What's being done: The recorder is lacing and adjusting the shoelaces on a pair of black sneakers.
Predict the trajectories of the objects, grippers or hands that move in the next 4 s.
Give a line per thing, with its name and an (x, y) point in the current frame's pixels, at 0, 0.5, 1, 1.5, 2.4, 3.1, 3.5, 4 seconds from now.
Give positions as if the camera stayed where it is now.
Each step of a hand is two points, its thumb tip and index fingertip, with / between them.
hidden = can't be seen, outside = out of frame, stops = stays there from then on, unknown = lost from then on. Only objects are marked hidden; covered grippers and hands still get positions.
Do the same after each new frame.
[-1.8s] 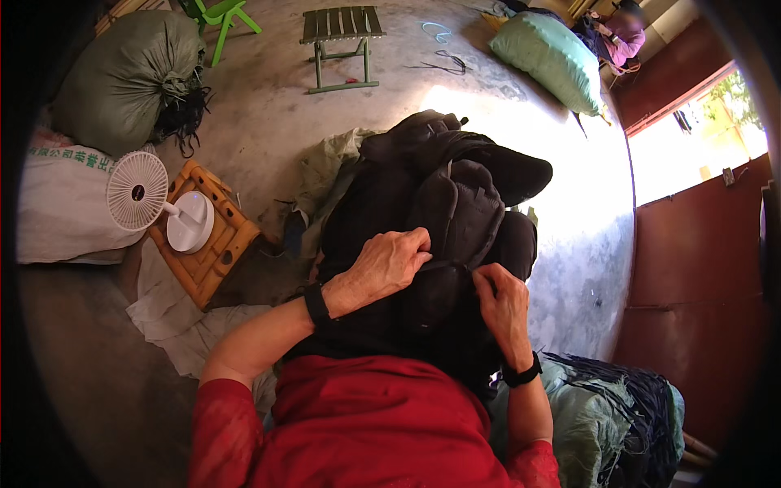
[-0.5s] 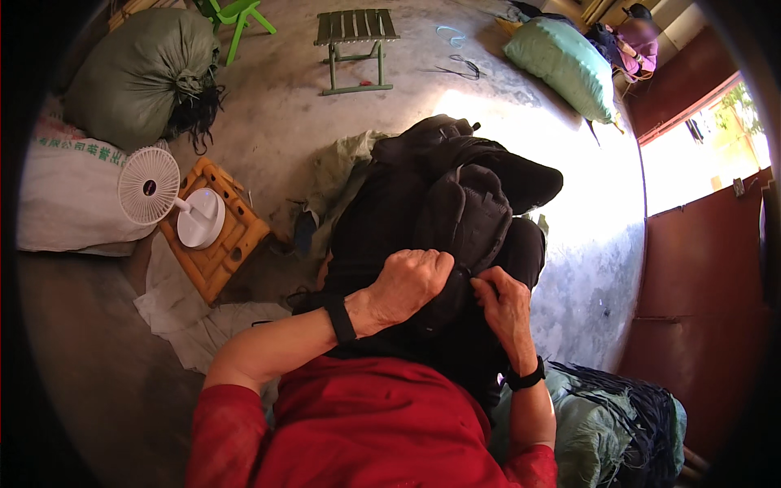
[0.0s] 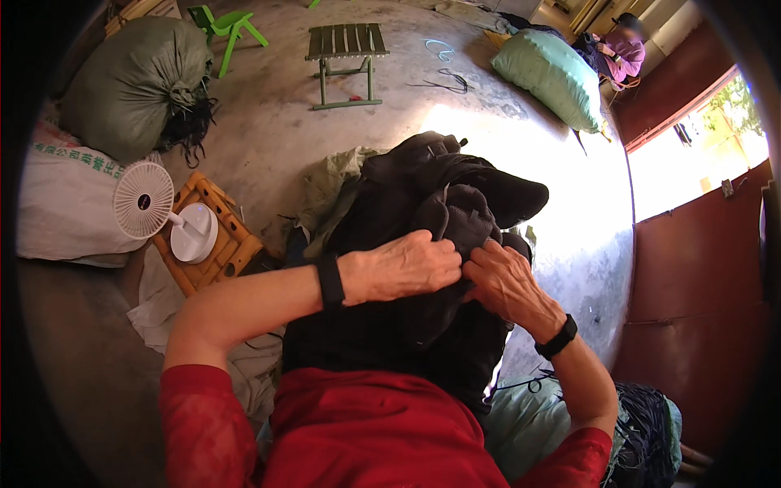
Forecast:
black sneaker upper: (454, 244) (461, 250) (466, 247) (462, 245) (458, 248) (462, 260) (458, 259) (454, 261)
black shoelace: (464, 266) (469, 280) (475, 280) (482, 274) (476, 270) (542, 295) (492, 290) (482, 288)
left hand: (437, 277)/(434, 275) (442, 292)/(438, 289) (442, 288)/(445, 286) (451, 292)/(450, 291) (449, 289)/(445, 289) (436, 293)/(433, 293) (432, 288)/(423, 286) (421, 282)/(415, 278)
right hand: (470, 295)/(475, 280) (467, 310)/(483, 300) (472, 304)/(485, 297) (489, 292)/(491, 291) (484, 263)/(482, 271) (694, 292)/(690, 289) (549, 275)/(545, 269) (444, 325)/(444, 316)

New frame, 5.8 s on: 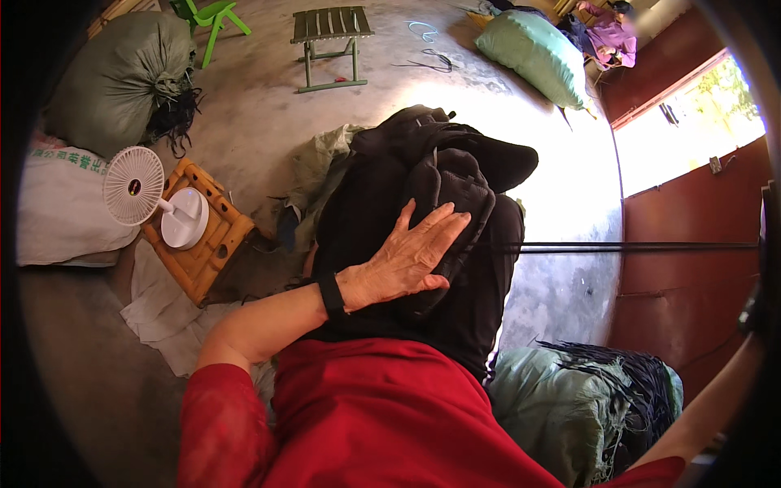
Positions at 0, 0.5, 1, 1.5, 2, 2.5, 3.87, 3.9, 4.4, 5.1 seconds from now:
black shoelace: hidden (468, 252) (478, 262) (486, 214) (502, 161) (565, 186) (481, 254) stops
left hand: (441, 281)/(467, 220) (421, 257)/(439, 252) (444, 257)/(453, 257) (466, 263)/(473, 255) (440, 287)/(448, 206) (444, 199)/(454, 181) (297, 236)/(299, 226) (295, 241)/(295, 229) (328, 235)/(325, 226) (296, 235)/(288, 212)

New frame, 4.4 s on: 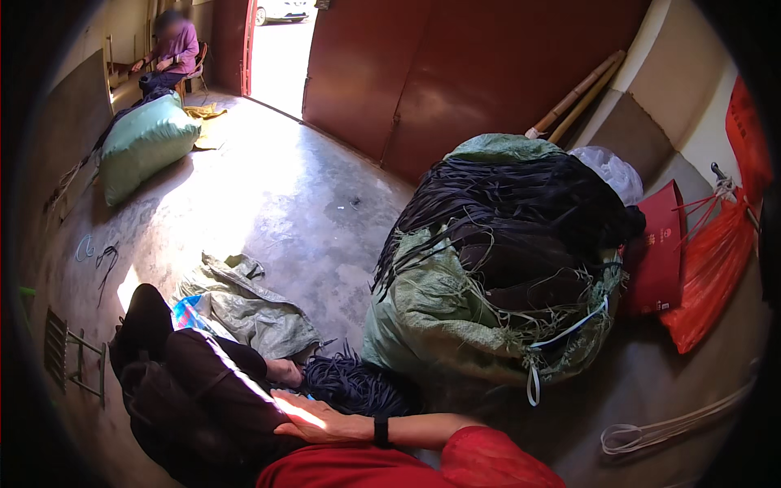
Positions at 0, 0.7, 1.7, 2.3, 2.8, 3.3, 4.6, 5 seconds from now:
black shoelace: (201, 393) (201, 393) (191, 417) (227, 391) (237, 394) (229, 397) (210, 406) (205, 407)
left hand: (197, 478)/(193, 473) outside (138, 449)/(149, 442) outside/(141, 483) outside outside (198, 440)/(188, 436) (184, 438)/(180, 439)
right hand: (282, 432)/(274, 395) (295, 404)/(285, 383) (233, 262)/(219, 268) (323, 205)/(316, 209) (463, 135)/(454, 133) (413, 122)/(411, 122) (212, 396)/(213, 394) (206, 395)/(203, 393)

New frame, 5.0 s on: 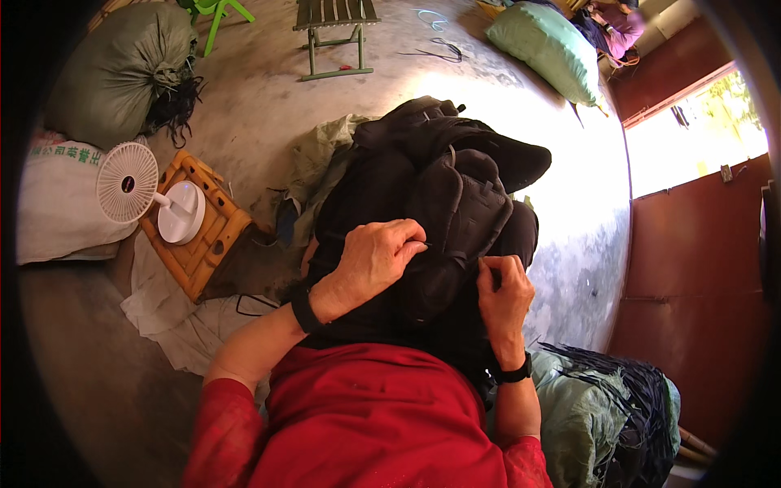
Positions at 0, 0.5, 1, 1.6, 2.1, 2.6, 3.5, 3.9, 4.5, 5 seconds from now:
black sneaker upper: (454, 234) (455, 233) (456, 231) (458, 228) (458, 228) (443, 221) (444, 222) (449, 223) (439, 223) (450, 233)
black shoelace: (456, 256) (452, 258) (458, 261) (471, 249) (478, 260) (525, 231) (535, 232) (541, 232) (535, 204) (506, 248)
left hand: (421, 244)/(416, 237) (427, 242)/(423, 238) (430, 243)/(426, 241) (434, 249)/(431, 248) (437, 249)/(443, 247) (466, 262)/(474, 254) (470, 264)/(495, 221) (463, 273)/(499, 233) (485, 272)/(521, 263) (432, 238)/(434, 234)
right hand: (484, 263)/(489, 261) (475, 264)/(481, 266) (474, 263)/(481, 265) (482, 268)/(488, 252) (480, 232)/(481, 239) (687, 205)/(684, 195) (614, 199)/(598, 198) (626, 200)/(617, 190) (665, 120)/(657, 108) (623, 240)/(617, 239)

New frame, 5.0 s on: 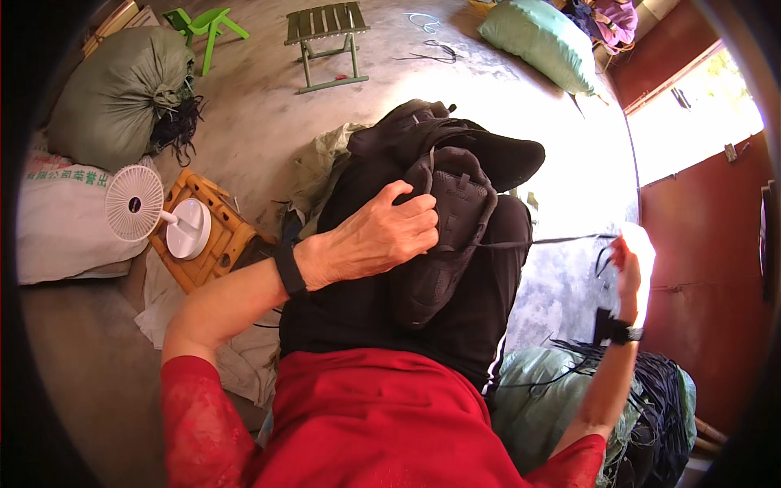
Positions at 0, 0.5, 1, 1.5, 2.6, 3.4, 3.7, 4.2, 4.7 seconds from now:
black shoelace: (500, 245) (483, 245) (464, 248) (426, 238) (454, 227) (533, 237) (522, 240) (527, 236) (512, 231)
left hand: (422, 240)/(424, 236) (408, 249)/(410, 236) (403, 249)/(405, 228) (420, 248)/(409, 249) (415, 249)/(409, 229) (417, 256)/(417, 230) (420, 263)/(428, 245) (432, 256)/(431, 246) (425, 244)/(420, 236)
right hand: (624, 229)/(619, 228) (565, 259)/(564, 251) (508, 257)/(504, 244) (435, 241)/(434, 234) (472, 220)/(467, 212) (685, 223)/(683, 217) (695, 249)/(691, 240) (729, 226)/(728, 215) (734, 202)/(730, 184)

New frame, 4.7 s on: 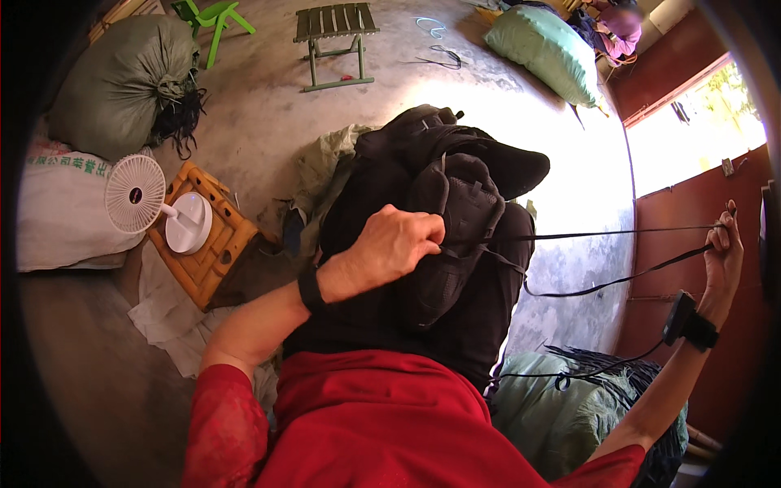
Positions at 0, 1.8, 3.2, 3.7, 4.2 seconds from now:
black shoelace: (519, 239) (469, 256) (462, 252) (458, 250) (455, 250)
left hand: (435, 248)/(432, 240) (274, 109)/(287, 95) (436, 240)/(433, 233) (424, 227)/(424, 227) (403, 217)/(416, 208)
right hand: (730, 217)/(727, 200) (690, 317)/(694, 305) (491, 256)/(491, 255) stops

